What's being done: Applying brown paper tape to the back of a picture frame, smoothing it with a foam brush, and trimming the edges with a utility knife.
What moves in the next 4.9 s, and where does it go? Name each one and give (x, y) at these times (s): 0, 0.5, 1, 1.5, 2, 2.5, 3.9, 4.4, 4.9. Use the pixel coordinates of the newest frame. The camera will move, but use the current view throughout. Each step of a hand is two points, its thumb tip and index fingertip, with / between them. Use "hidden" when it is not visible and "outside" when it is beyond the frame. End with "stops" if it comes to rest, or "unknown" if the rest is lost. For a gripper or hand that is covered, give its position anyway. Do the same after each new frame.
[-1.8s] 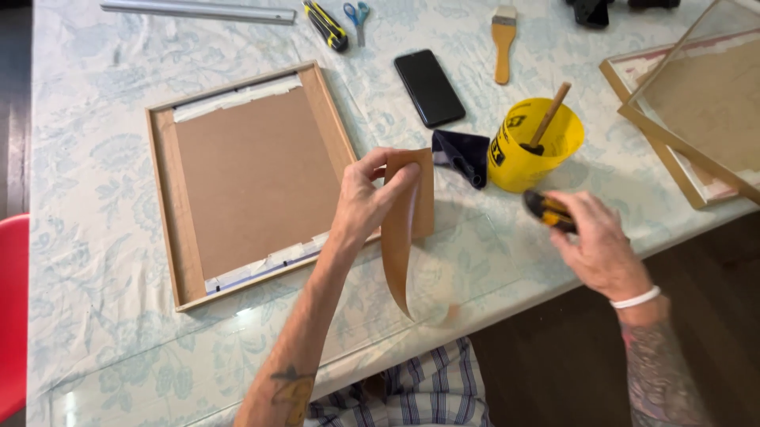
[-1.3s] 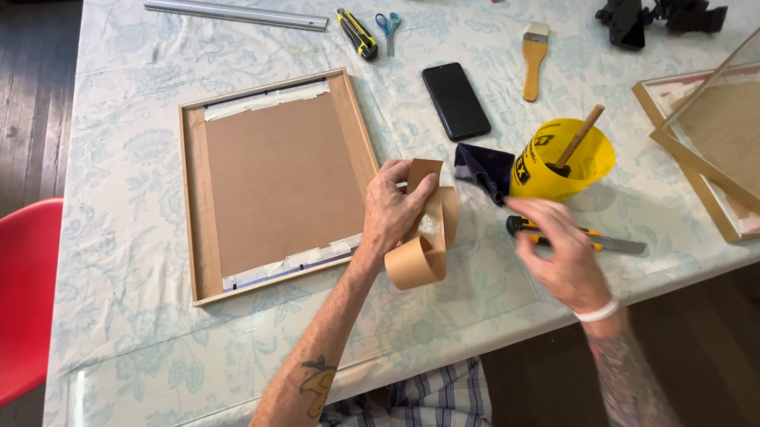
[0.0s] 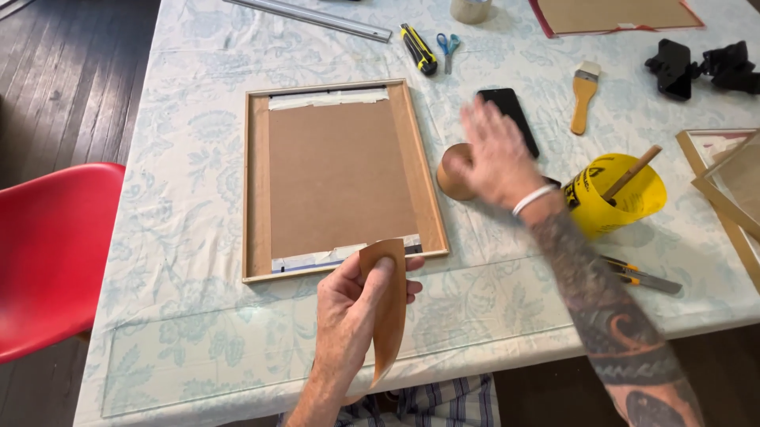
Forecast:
strip of brown paper tape: (388, 314) (388, 252) (397, 332) (435, 364) (421, 313) (390, 297) (505, 333) stops
left hand: (388, 260)/(407, 248) (411, 251)/(396, 258) (402, 278)/(420, 246) (401, 281)/(411, 266) (331, 263)/(333, 247) (244, 318)/(239, 312) (369, 125)/(365, 97) (378, 122)/(385, 103) (378, 115)/(387, 99)
right hand: (447, 157)/(462, 110) (419, 270)/(402, 238) (401, 288)/(406, 284) (414, 312)/(423, 297) (456, 372)/(463, 354) (519, 288)/(522, 275) (511, 307)/(520, 298) (509, 309)/(518, 302) (508, 306)/(513, 298)

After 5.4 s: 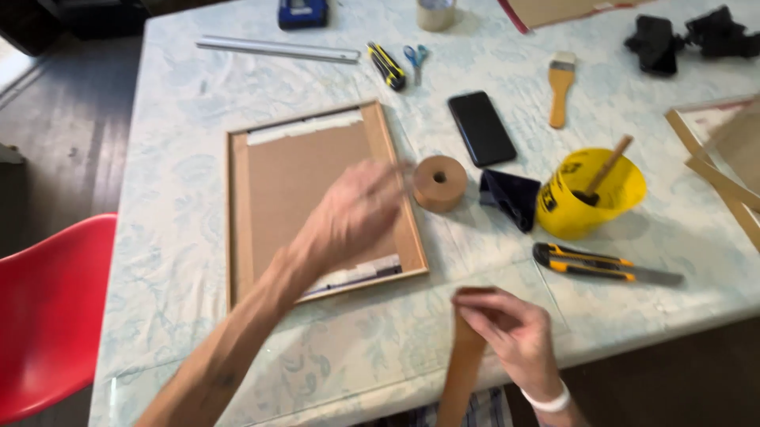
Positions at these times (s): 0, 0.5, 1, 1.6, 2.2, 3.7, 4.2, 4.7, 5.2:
strip of brown paper tape: (461, 374) (437, 397) (390, 354) (335, 359) (367, 341) (355, 348) (345, 352) (369, 342) (369, 341)
black foam brush with wooden handle: (603, 173) (603, 173) (603, 173) (603, 173) (603, 173) (625, 180) (434, 316) (383, 340) (373, 343)
left hand: (394, 210)/(420, 176) (431, 305)/(432, 303) (278, 300)/(271, 297) (395, 354)/(407, 347) (417, 344)/(419, 337) (415, 343)/(416, 338) (410, 351)/(415, 344) (297, 370)/(296, 364) (297, 375)/(298, 363)
right hand: (462, 314)/(459, 303) (427, 344)/(430, 337) (487, 402)/(481, 373) (432, 328)/(425, 312) (608, 198)/(620, 197) (646, 180)/(640, 176) (480, 308)/(455, 302) (398, 332)/(388, 334) (377, 341)/(376, 341)

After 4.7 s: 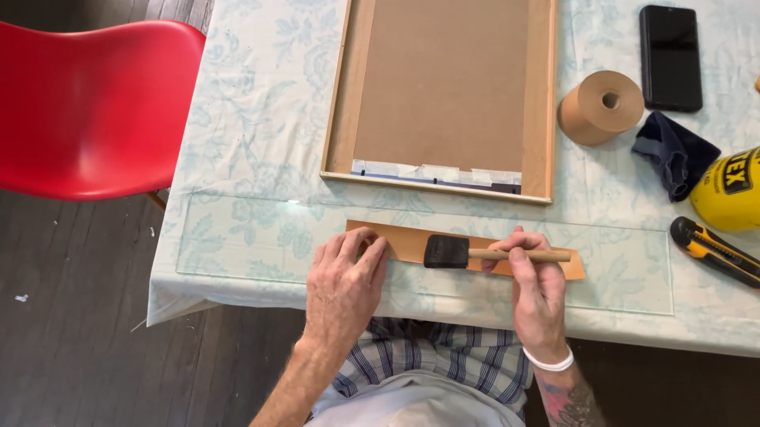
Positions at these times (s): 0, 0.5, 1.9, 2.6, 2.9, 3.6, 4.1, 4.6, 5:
strip of brown paper tape: (469, 251) (468, 250) (397, 304) (439, 287) (423, 314) (441, 252) (470, 253) (447, 251) (487, 257)
black foam brush with wooden handle: (493, 254) (480, 254) (451, 286) (372, 315) (441, 287) (473, 247) (530, 257) (513, 266) (589, 275)
left hand: (383, 252)/(384, 245) (380, 256)/(385, 245) (391, 265)/(393, 236) (421, 289)/(394, 239) (415, 288)/(389, 237) (429, 290)/(396, 240) (416, 269)/(396, 238) (401, 254)/(397, 238) (401, 260)/(395, 236)
right hand: (518, 252)/(501, 251) (492, 253)/(481, 253) (458, 302)/(454, 284) (392, 345)/(378, 321) (451, 317)/(441, 291) (480, 269)/(465, 249) (530, 278)/(529, 261) (519, 273)/(512, 262) (593, 272)/(593, 267)

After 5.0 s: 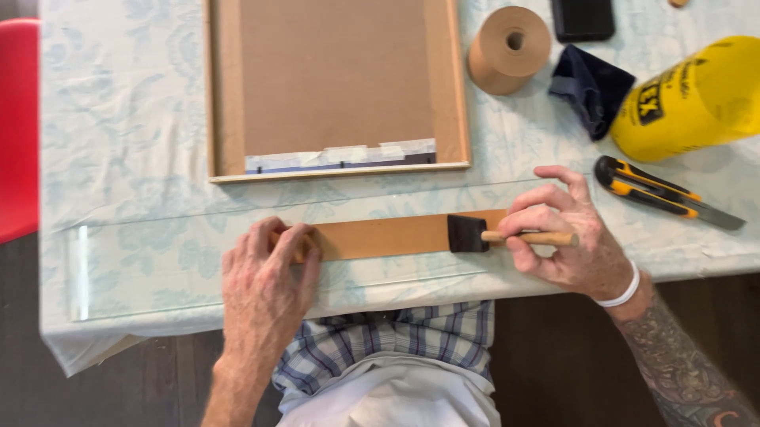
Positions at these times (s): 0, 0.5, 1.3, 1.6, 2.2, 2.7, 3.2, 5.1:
strip of brown paper tape: (410, 235) (396, 236) (393, 235) (372, 236) (374, 237) (377, 237) (379, 242) (371, 240)
black foam brush with wooden handle: (507, 237) (562, 307) (564, 221) (430, 250) (543, 231) (429, 216) (236, 252) outside
left hand: (318, 256)/(308, 230) (316, 252)/(308, 233) (316, 256)/(308, 232) (315, 254)/(308, 229) (451, 277)/(452, 247) (483, 290)/(460, 255) (486, 298)/(463, 262) (436, 280)/(464, 239)
right hand: (508, 236)/(507, 231) (554, 282)/(548, 273) (561, 220)/(563, 223) (419, 262)/(421, 248) (548, 229)/(549, 231) (432, 228)/(425, 216) (218, 270)/(243, 251) outside

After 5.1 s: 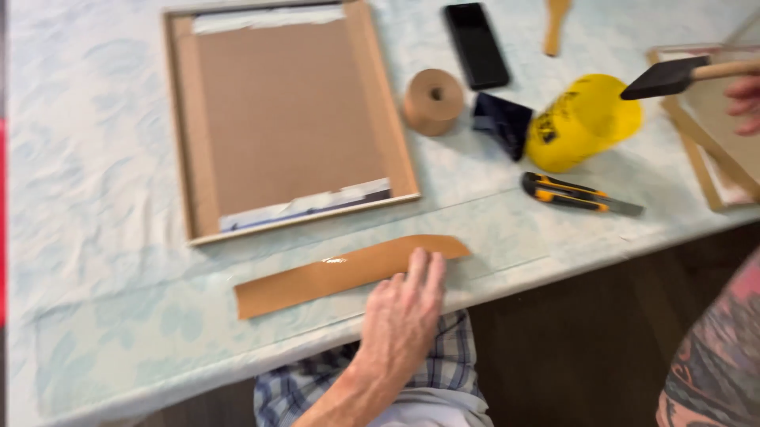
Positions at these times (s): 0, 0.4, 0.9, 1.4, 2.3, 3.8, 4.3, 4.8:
strip of brown paper tape: (350, 273) (359, 270) (352, 263) (305, 253) (318, 219) (304, 209) stops
black foam brush with wooden handle: (707, 72) (596, 106) (585, 95) stops
left hand: (415, 298)/(432, 255) (416, 260)/(432, 254) (407, 254)/(410, 254) (348, 256)/(312, 231) (216, 281)/(193, 237) (205, 226)/(206, 190) stops
right hand: outside/(737, 69) (594, 77)/(617, 88) (446, 265)/(456, 244) (387, 247)/(393, 236) (427, 174)/(426, 166) (405, 188)/(409, 187) (406, 196)/(407, 189) (405, 197)/(405, 176)

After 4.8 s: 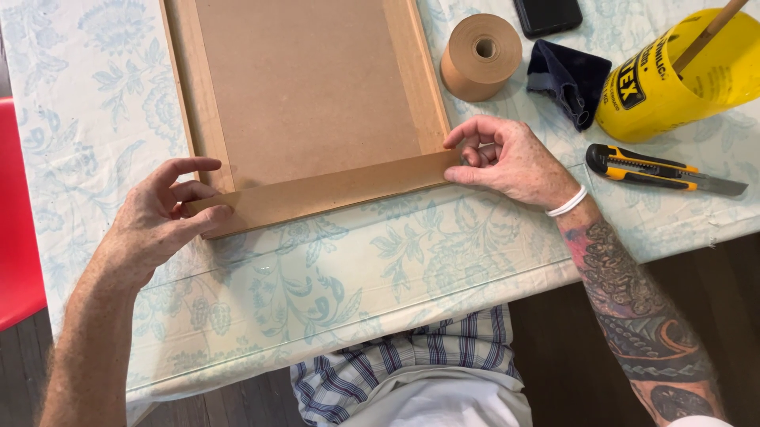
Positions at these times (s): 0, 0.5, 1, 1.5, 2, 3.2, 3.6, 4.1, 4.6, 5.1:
strip of brown paper tape: (330, 192) (331, 193) (332, 192) (334, 194) (336, 195) (352, 187) (351, 191) (352, 190) (352, 193) (342, 194)
left hand: (224, 212)/(222, 171) (224, 212)/(223, 170) (227, 213)/(226, 173) (228, 214)/(228, 174) (227, 214)/(226, 175) (227, 223)/(223, 177) (224, 238)/(204, 225) (202, 235)/(199, 246) (203, 234)/(198, 249) (250, 242)/(244, 227)
right hand: (445, 176)/(445, 150) (456, 174)/(468, 142) (458, 175)/(471, 144) (459, 174)/(470, 146) (466, 170)/(474, 146) (480, 167)/(492, 139) (480, 168)/(495, 139) (485, 171)/(499, 137) (485, 172)/(497, 137) (420, 238)/(423, 230)

